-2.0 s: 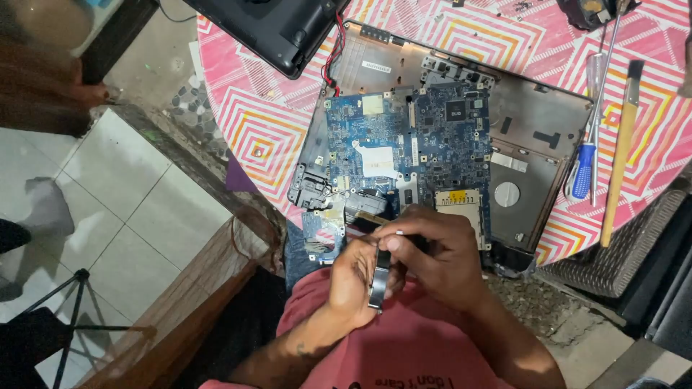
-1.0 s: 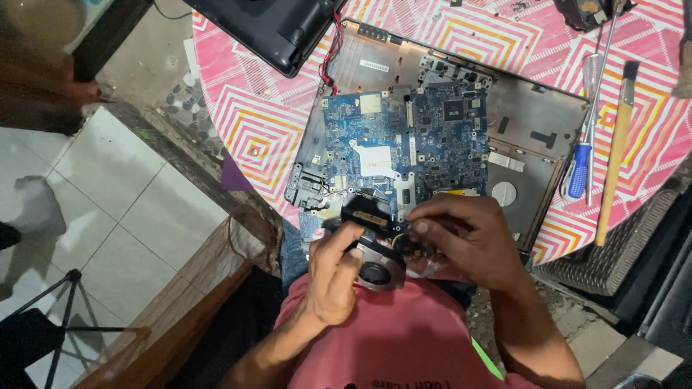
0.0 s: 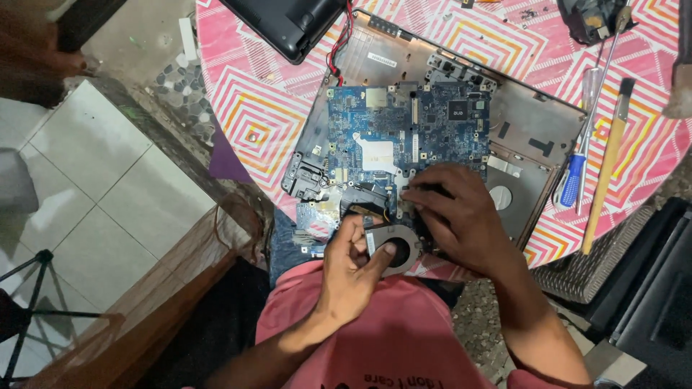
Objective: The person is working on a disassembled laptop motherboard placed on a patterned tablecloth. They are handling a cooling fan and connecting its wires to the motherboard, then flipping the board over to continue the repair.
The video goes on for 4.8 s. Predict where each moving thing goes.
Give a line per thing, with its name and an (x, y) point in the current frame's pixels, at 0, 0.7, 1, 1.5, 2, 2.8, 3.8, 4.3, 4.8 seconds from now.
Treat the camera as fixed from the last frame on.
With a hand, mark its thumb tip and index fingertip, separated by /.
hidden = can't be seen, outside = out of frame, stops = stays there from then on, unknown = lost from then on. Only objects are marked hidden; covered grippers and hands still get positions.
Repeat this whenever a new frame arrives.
left hand: (392, 245)/(380, 230) (394, 242)/(382, 227) (391, 247)/(380, 227) (393, 249)/(380, 228) (392, 246)/(378, 224) (393, 246)/(380, 221) (389, 244)/(380, 209) (391, 241)/(380, 204) (389, 239)/(379, 203)
right hand: (420, 202)/(405, 196) (400, 194)/(393, 182) (396, 190)/(394, 187) (396, 193)/(392, 187) (395, 193)/(390, 185) (390, 190)/(394, 189) stops

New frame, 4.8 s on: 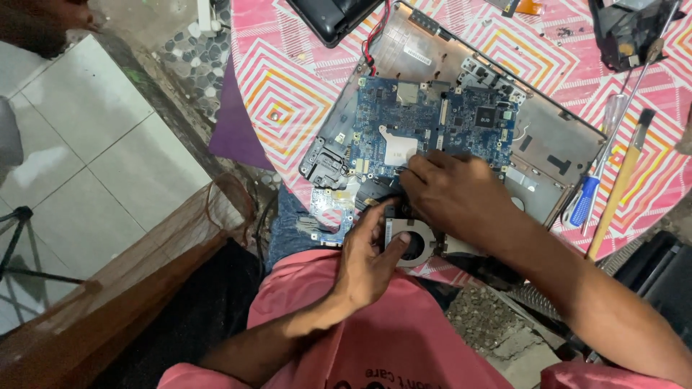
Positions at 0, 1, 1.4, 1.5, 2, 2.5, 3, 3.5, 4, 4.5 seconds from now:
left hand: (405, 235)/(398, 198) (416, 237)/(414, 198) (406, 236)/(406, 203) (402, 234)/(400, 204) (403, 233)/(401, 200) (404, 234)/(401, 198) (409, 240)/(405, 198) (408, 239)/(410, 207) (405, 233)/(411, 206) (413, 244)/(418, 209)

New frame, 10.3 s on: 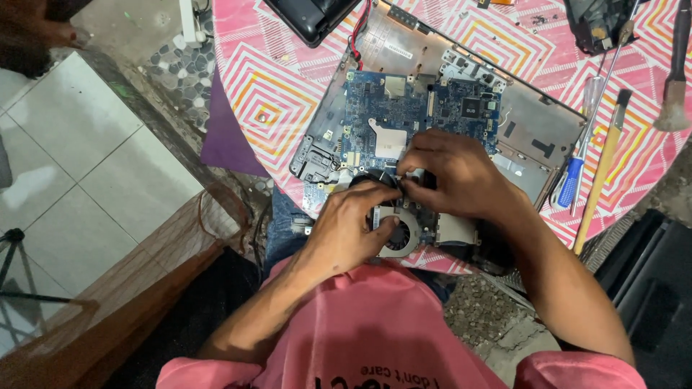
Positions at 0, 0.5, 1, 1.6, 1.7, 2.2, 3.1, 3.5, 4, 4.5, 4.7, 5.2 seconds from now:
left hand: (389, 222)/(401, 200) (388, 222)/(400, 200) (389, 221)/(401, 200) (389, 224)/(398, 200) (389, 223)/(400, 203) (392, 225)/(401, 205) (391, 220)/(399, 201) (391, 222)/(400, 201) (393, 221)/(404, 202) (393, 226)/(402, 205) (398, 236)/(407, 214) (402, 228)/(406, 203)
right hand: (400, 182)/(405, 176) (399, 180)/(403, 176) (405, 187)/(404, 171) (398, 179)/(401, 174) (400, 181)/(401, 176) (402, 180)/(403, 178) (401, 180)/(411, 178) (409, 176)/(411, 176) (406, 174)/(413, 179) (413, 174)/(405, 172) (418, 177)/(417, 182) (411, 183)/(408, 188)

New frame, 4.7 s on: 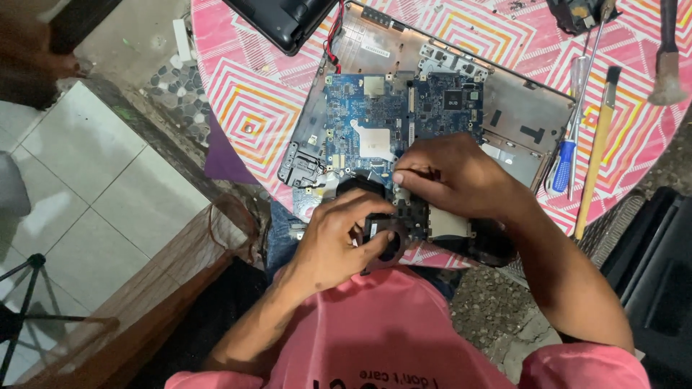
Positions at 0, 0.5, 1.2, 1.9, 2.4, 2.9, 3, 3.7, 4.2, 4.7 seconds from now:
silver and black laptop cooling fan: (384, 242) (385, 236) (383, 234) (381, 235) (381, 233) (379, 232) (379, 231) (382, 232) (382, 232) (374, 232)
left hand: (385, 234)/(392, 212) (387, 226)/(390, 200) (382, 224)/(391, 205) (374, 226)/(384, 209) (376, 222)/(386, 205) (374, 222)/(385, 205) (374, 221)/(385, 204) (373, 223)/(385, 209) (375, 221)/(386, 208) (375, 232)/(381, 198)
right hand: (398, 174)/(398, 178) (392, 180)/(390, 186) (389, 180)/(393, 176) (394, 179)/(393, 175) (388, 176)/(391, 172) (383, 175)/(392, 176) (382, 176)/(395, 176) (384, 178)/(389, 175) (386, 177)/(385, 173) (395, 184)/(385, 183)

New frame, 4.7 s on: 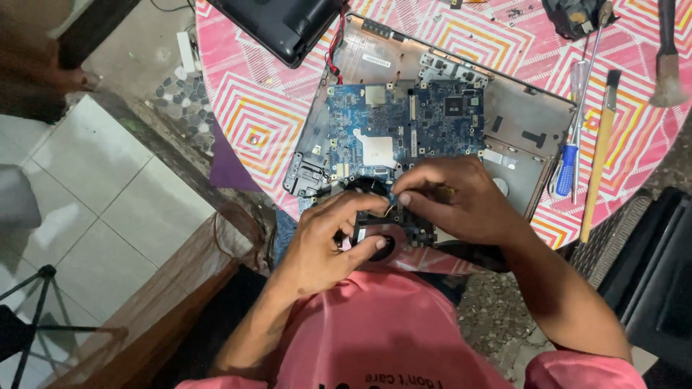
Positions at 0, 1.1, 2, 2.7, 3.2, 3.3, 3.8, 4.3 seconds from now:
silver and black laptop cooling fan: (379, 240) (384, 242) (380, 238) (375, 229) (370, 226) stops
left hand: (381, 240)/(386, 206) (393, 231)/(395, 211) (380, 229)/(375, 206) stops
right hand: (400, 192)/(389, 191) (417, 186)/(402, 185) (407, 179)/(405, 173) (404, 181)/(402, 173) (396, 187)/(397, 179) (395, 187)/(395, 180) (395, 186)/(395, 181) (394, 181)/(394, 179)

